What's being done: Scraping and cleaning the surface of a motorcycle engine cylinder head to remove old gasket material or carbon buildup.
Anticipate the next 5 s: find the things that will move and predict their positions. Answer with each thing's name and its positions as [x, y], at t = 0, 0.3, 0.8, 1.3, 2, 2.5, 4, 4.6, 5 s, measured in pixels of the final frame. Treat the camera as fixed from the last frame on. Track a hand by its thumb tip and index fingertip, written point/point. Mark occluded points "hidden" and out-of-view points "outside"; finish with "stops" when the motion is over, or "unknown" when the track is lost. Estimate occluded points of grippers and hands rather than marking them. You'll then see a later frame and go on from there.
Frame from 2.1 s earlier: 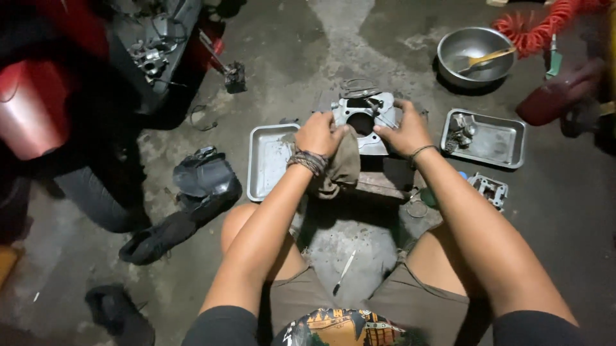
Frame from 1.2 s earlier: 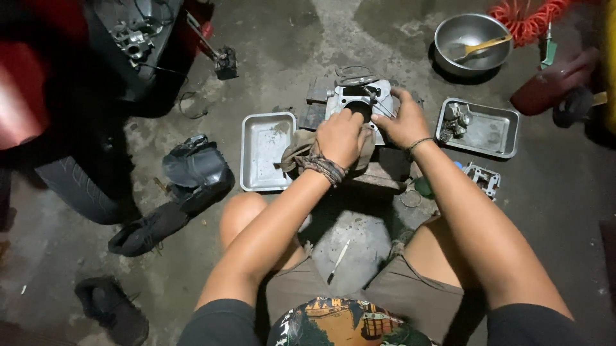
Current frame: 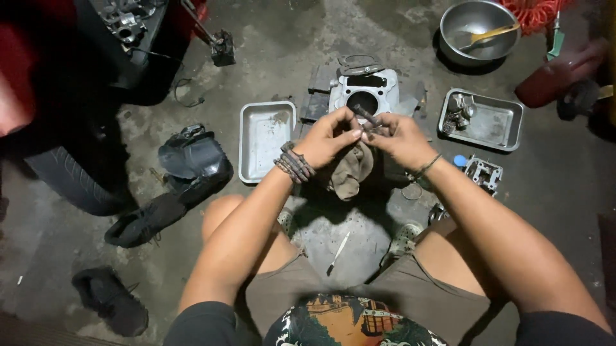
dirty khaki rag: [350, 167] [359, 156] [356, 159] [352, 163] stops
metal T-handle wrench: [371, 123] [400, 110] [382, 115] [374, 116] [380, 116] [383, 113] [368, 121] [384, 116] [366, 114]
left hand: [361, 132]/[358, 129] [344, 121]/[320, 101] [353, 123]/[326, 118] [354, 122]/[327, 116] [357, 118]/[334, 121] [355, 115]/[335, 117] [351, 114]/[333, 119] [352, 116]/[330, 121] [348, 116]/[335, 124]
right hand: [364, 137]/[367, 126] [400, 128]/[407, 124] [385, 128]/[398, 123] [376, 130]/[391, 125] [377, 133]/[397, 124] [382, 134]/[405, 118] [369, 134]/[387, 117] [375, 134]/[399, 117] [365, 130]/[384, 112]

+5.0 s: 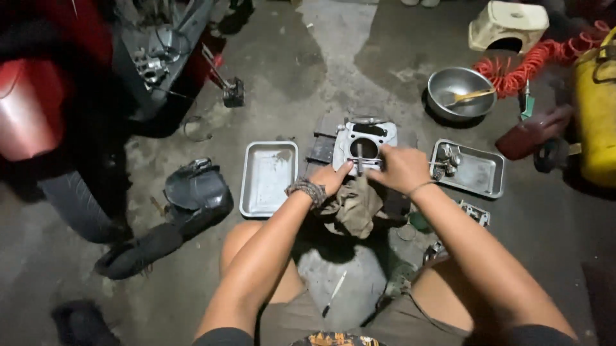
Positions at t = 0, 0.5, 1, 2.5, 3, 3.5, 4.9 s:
dirty khaki rag: [356, 206] [357, 205] [361, 201] [380, 192] [373, 194] [366, 200] [378, 198]
metal T-handle wrench: [370, 161] [389, 159] [406, 147] [430, 140] [421, 126] [413, 116] [425, 130]
thin metal gasket: [364, 117] [364, 117] [364, 117] [364, 117] [364, 117] [377, 105] [366, 127]
left hand: [354, 161]/[340, 168] [352, 162]/[332, 169] [355, 164]/[341, 163] [347, 147]/[339, 124] [350, 143]/[339, 119] [343, 140]/[333, 126] [372, 153]/[370, 143]
right hand: [369, 175]/[385, 160] [385, 170]/[404, 158] [398, 151]/[420, 154] [409, 154]/[400, 146] [398, 129]/[388, 131] [395, 131]/[398, 132] [417, 148]/[415, 147]

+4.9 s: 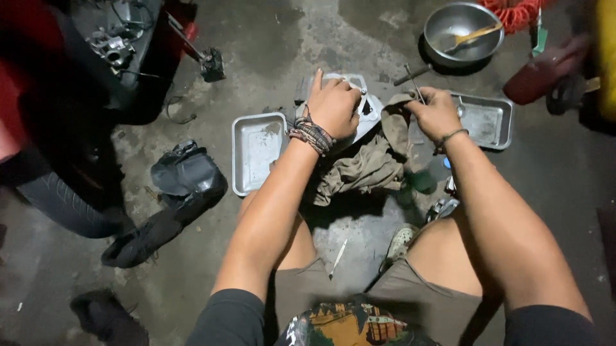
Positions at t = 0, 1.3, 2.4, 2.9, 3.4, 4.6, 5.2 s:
silver engine cylinder block: [357, 115] [350, 119] [348, 118] [353, 118] [353, 117] [343, 119] [345, 119]
dirty khaki rag: [369, 163] [367, 163] [364, 163] [367, 166] [367, 165] [355, 169] [353, 171]
metal T-handle wrench: [415, 82] [412, 84] [410, 83] [414, 83] [412, 84] [370, 100] [367, 98]
thin metal gasket: [345, 86] [348, 102] [349, 99] [350, 103] [352, 103] [344, 101] [340, 108]
left hand: [357, 115]/[354, 104] [352, 126]/[345, 73] [357, 113]/[337, 68] [366, 128]/[344, 71] [361, 125]/[347, 73] [359, 115]/[341, 60] [333, 103]/[335, 73]
right hand: [407, 103]/[406, 102] [401, 101]/[404, 108] [405, 102]/[420, 110] [407, 101]/[416, 110] [407, 101]/[413, 110] [376, 111]/[374, 96] [376, 109]/[372, 95]

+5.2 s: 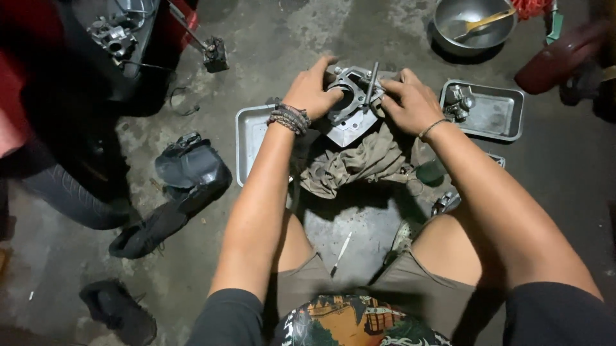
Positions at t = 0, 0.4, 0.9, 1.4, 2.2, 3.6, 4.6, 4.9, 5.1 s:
dirty khaki rag: [358, 161] [355, 164] [359, 161] [358, 165] [363, 168] [361, 171] stops
metal T-handle wrench: [373, 86] [372, 88] [395, 82] [378, 90] [389, 109] [375, 101] [380, 106] [407, 98] [396, 100]
thin metal gasket: [346, 96] [347, 92] [345, 104] [350, 125] [353, 130] [354, 133] [352, 132] [355, 128] [354, 128]
left hand: [338, 92]/[340, 60] [355, 101]/[338, 58] [333, 82]/[311, 67] [346, 85]/[310, 57] [339, 78]/[311, 62] [347, 82]/[322, 66] [320, 77]/[310, 73] [319, 82]/[303, 77] [318, 86]/[300, 78]
right hand: [383, 97]/[379, 83] [385, 100]/[382, 84] [404, 98]/[399, 85] [391, 104]/[380, 100] [414, 119]/[399, 121] [394, 116]/[382, 100] [394, 117]/[379, 112] [420, 110]/[412, 115] [399, 113]/[392, 123]

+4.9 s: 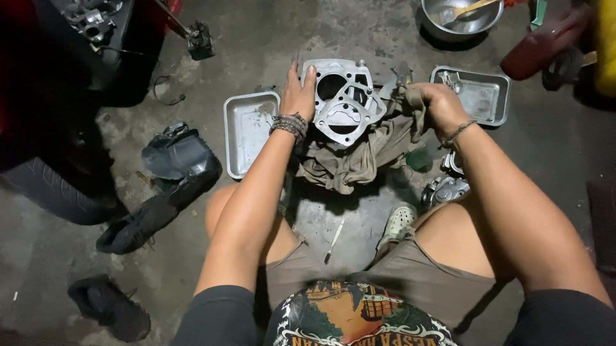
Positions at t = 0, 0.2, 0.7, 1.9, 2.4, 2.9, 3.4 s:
metal T-handle wrench: [401, 83] [391, 85] [396, 81] [378, 130] [381, 110] [393, 104] [386, 110]
thin metal gasket: [348, 114] [348, 114] [352, 113] [347, 95] stops
left hand: [312, 66]/[295, 62] [311, 70]/[292, 63] [362, 149]/[332, 72] [325, 85]/[334, 55] [315, 108]/[337, 62] [330, 92]/[339, 65] [319, 104]/[338, 68]
right hand: [414, 94]/[406, 99] [393, 97]/[387, 108] [387, 102]/[385, 106] [397, 141]/[384, 123] [396, 116]/[385, 114] [397, 125]/[384, 96] [393, 120]/[390, 115]

